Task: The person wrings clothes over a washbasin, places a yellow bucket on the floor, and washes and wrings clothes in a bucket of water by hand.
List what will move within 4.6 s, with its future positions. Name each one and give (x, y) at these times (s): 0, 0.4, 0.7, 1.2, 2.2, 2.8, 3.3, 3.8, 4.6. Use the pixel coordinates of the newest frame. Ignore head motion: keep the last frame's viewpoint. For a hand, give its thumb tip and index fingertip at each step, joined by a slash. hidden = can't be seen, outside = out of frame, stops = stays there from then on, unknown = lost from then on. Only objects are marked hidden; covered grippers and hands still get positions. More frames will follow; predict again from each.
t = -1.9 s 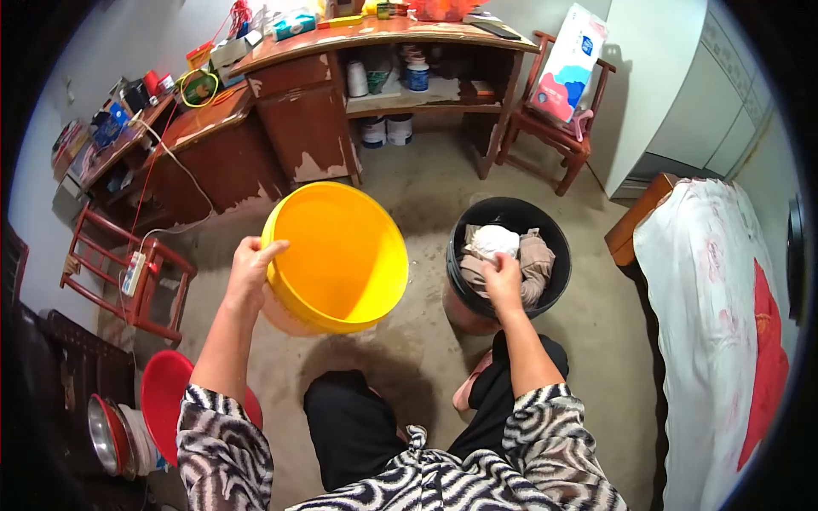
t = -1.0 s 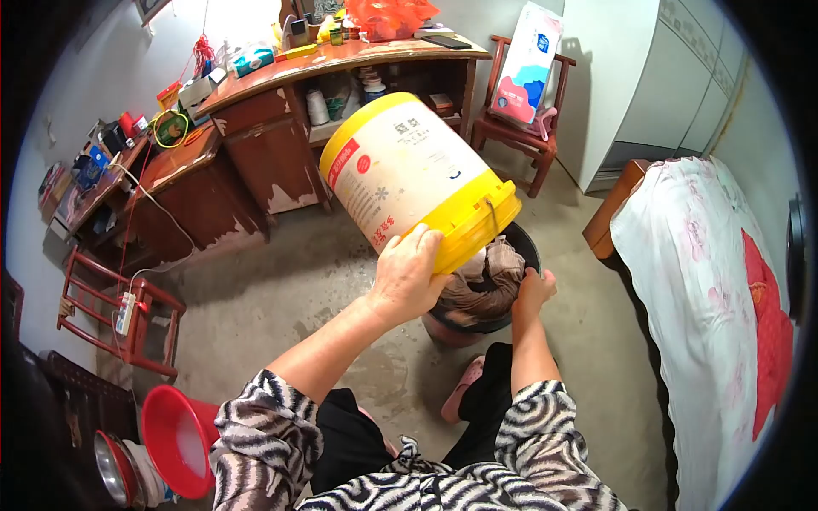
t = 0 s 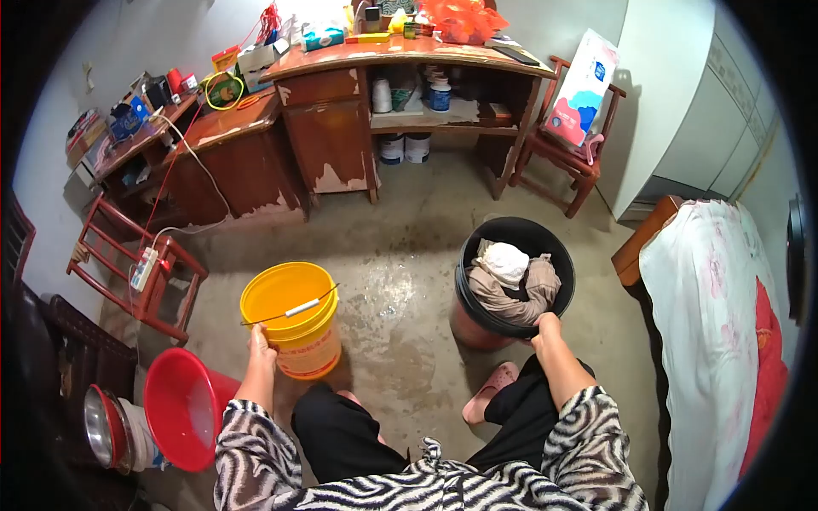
yellow plastic bucket: (293, 316) (277, 326) (286, 327) stops
black wash bucket: (514, 280) (494, 277) (492, 278) (488, 276) (482, 286) (439, 312) stops
beige ribbed garment: (515, 304) (515, 304) (515, 304) (515, 304) (515, 304) (515, 304) (515, 304) (515, 304) (444, 366)
small white cloth: (505, 263) (505, 263) (505, 263) (505, 263) (505, 263) (505, 263) (442, 294) (417, 313) (425, 279)
left hand: (263, 323)/(263, 326) (261, 360)/(261, 357) (267, 377)/(269, 378) (365, 285)/(366, 286) (430, 305)/(430, 306) (376, 330)/(379, 331) (341, 316)/(340, 317) (413, 303)/(411, 302) (446, 322)/(430, 320)
right hand: (535, 320)/(541, 318) (502, 321)/(504, 319) (500, 319)/(505, 325) (527, 250)/(530, 247) (525, 302)/(534, 301) (488, 327)/(498, 330) (462, 296)/(461, 263) (427, 337)/(415, 298) (427, 271)/(438, 285)

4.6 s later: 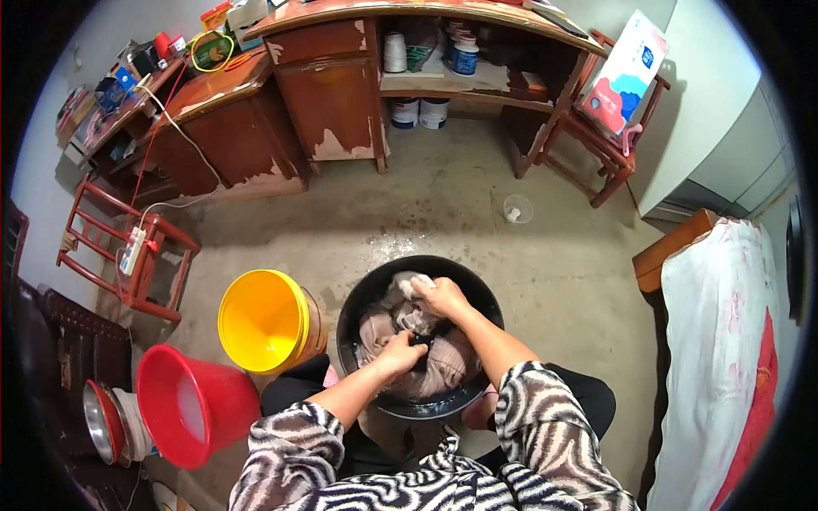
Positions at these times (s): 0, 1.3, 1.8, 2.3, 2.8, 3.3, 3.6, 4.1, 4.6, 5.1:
beige ribbed garment: (432, 363) (408, 340) (411, 336) (420, 321) (431, 326) (400, 332) (406, 319) (414, 320) (389, 329) (407, 334)
left hand: (428, 349)/(412, 337) (416, 354)/(405, 313) (403, 351)/(396, 335) (400, 354)/(392, 300) (402, 352)/(380, 304) (408, 386)/(399, 349) (403, 375)/(398, 349) (399, 318)/(403, 340) (382, 306)/(400, 310) (377, 304)/(390, 305)
right hand: (414, 285)/(427, 296) (422, 341)/(404, 306) (413, 361)/(429, 294) (444, 342)/(436, 298) (485, 314)/(489, 278) (418, 343)/(408, 308) (416, 333)/(411, 317) (428, 313)/(429, 294) (373, 336)/(396, 318) (432, 310)/(443, 285)

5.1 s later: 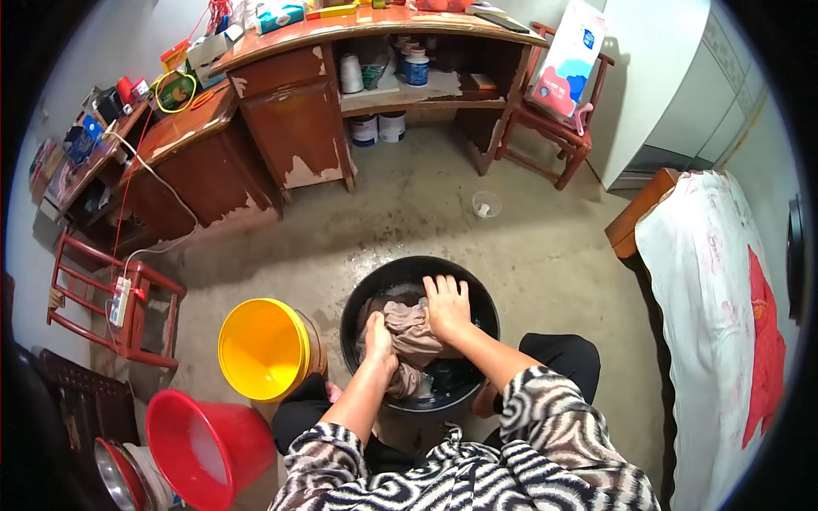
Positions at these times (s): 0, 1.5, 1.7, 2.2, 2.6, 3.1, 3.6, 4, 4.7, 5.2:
beige ribbed garment: (409, 332) (412, 342) (403, 331) (422, 319) (405, 321) (420, 325) (422, 332) (419, 333) (419, 326) (420, 324)
left hand: (375, 310)/(386, 309) (398, 316)/(413, 318) (369, 297)/(376, 297) (383, 333)/(393, 342) (366, 324)/(391, 328) (376, 320)/(388, 317) (394, 324)/(397, 319) (409, 344)/(405, 326) (362, 313)/(377, 313) (374, 305)/(400, 303)
right hand: (428, 306)/(433, 280) (414, 300)/(421, 302) (433, 305)/(431, 293) (408, 341)/(408, 334) (417, 320)/(407, 302) (395, 319)/(402, 321) (409, 323)/(414, 330) (408, 309)/(416, 300) (402, 313)/(392, 302) (365, 363)/(374, 347)

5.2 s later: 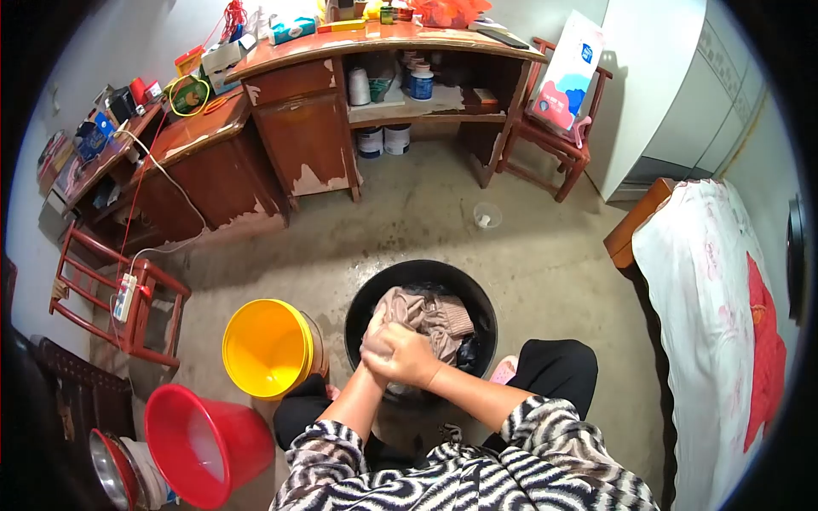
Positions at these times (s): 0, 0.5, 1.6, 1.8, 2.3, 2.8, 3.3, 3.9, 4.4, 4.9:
beige ribbed garment: (422, 322) (407, 328) (421, 326) (422, 324) (409, 337) (408, 335) (422, 324) (421, 333) (401, 331) (412, 332)
left hand: (379, 304)/(404, 303) (368, 323)/(377, 321) (369, 326)/(387, 330) (376, 320)/(394, 312) (369, 334)/(374, 340) (376, 329)/(375, 334) (369, 329)/(380, 323) (428, 345)/(373, 299) (380, 314)/(366, 299) (385, 328)/(387, 326)
right hand: (369, 357)/(378, 342) (418, 283)/(427, 284) (375, 359)/(375, 345) (377, 333)/(385, 328) (395, 303)/(407, 293) (388, 312)/(388, 303) (374, 342)/(383, 331) (401, 306)/(400, 310) (408, 305)/(403, 321) (435, 303)/(433, 288)

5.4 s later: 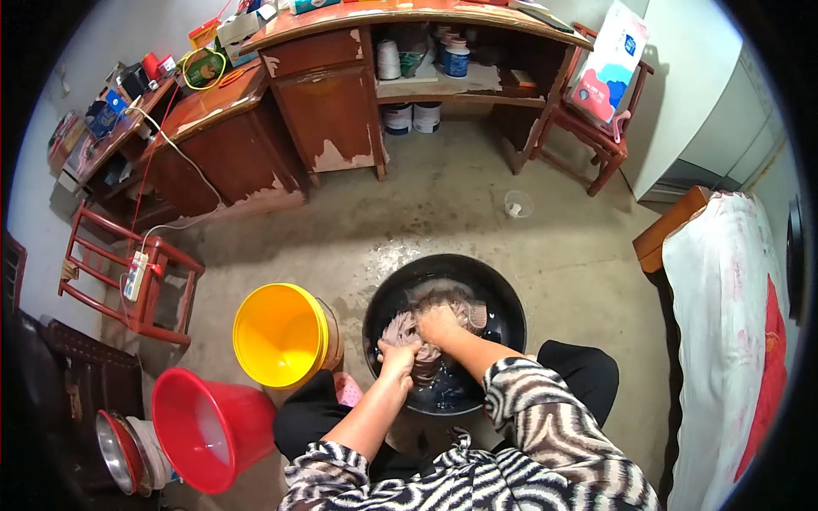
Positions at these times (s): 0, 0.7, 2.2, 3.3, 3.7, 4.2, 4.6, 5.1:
beige ribbed garment: (427, 327) (433, 340) (427, 332) (433, 335) (432, 336) (436, 331) (427, 343) (448, 331)
left hand: (420, 341)/(378, 338) (391, 307)/(416, 320) (386, 312)/(408, 312) (418, 334)/(392, 330) (398, 326)/(385, 326) (388, 323)/(404, 328) (398, 322)/(424, 319) (461, 367)/(448, 339)
right hand: (421, 326)/(418, 316) (420, 344)/(412, 340) (424, 321)/(420, 310) (412, 333)/(410, 315) (419, 314)/(421, 305) (387, 365)/(386, 348) (428, 298)/(437, 294) (443, 319)/(437, 331)

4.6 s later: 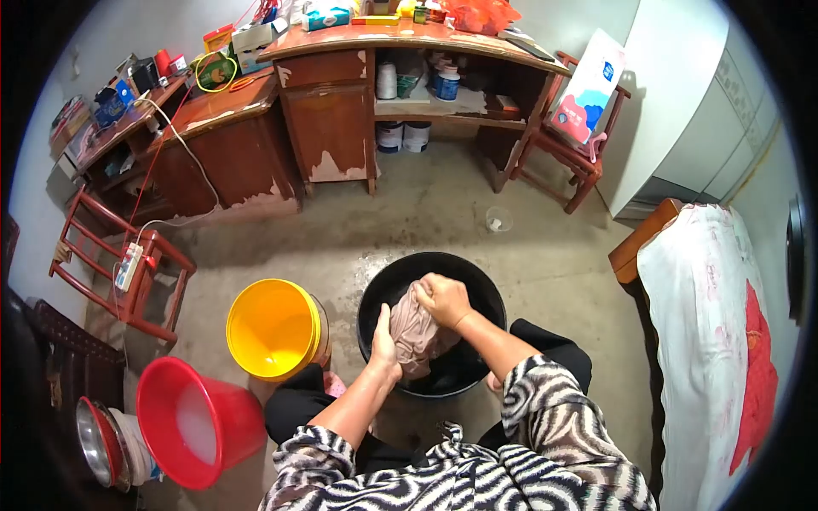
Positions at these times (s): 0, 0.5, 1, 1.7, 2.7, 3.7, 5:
beige ribbed garment: (417, 328) (436, 320) (431, 309) (424, 310) (423, 321) (411, 280) (438, 312)
left hand: (391, 307)/(414, 307) (448, 350)/(435, 328) (409, 324)/(394, 291) (397, 293)/(390, 279) (423, 347)/(416, 327) (429, 324)/(400, 289) (430, 286)/(419, 262)
right hand: (418, 287)/(426, 285) (431, 308)/(425, 322) (447, 316)/(438, 308) (456, 311)/(452, 294) (428, 325)/(432, 317) (445, 297)/(431, 247) (445, 314)/(441, 293)

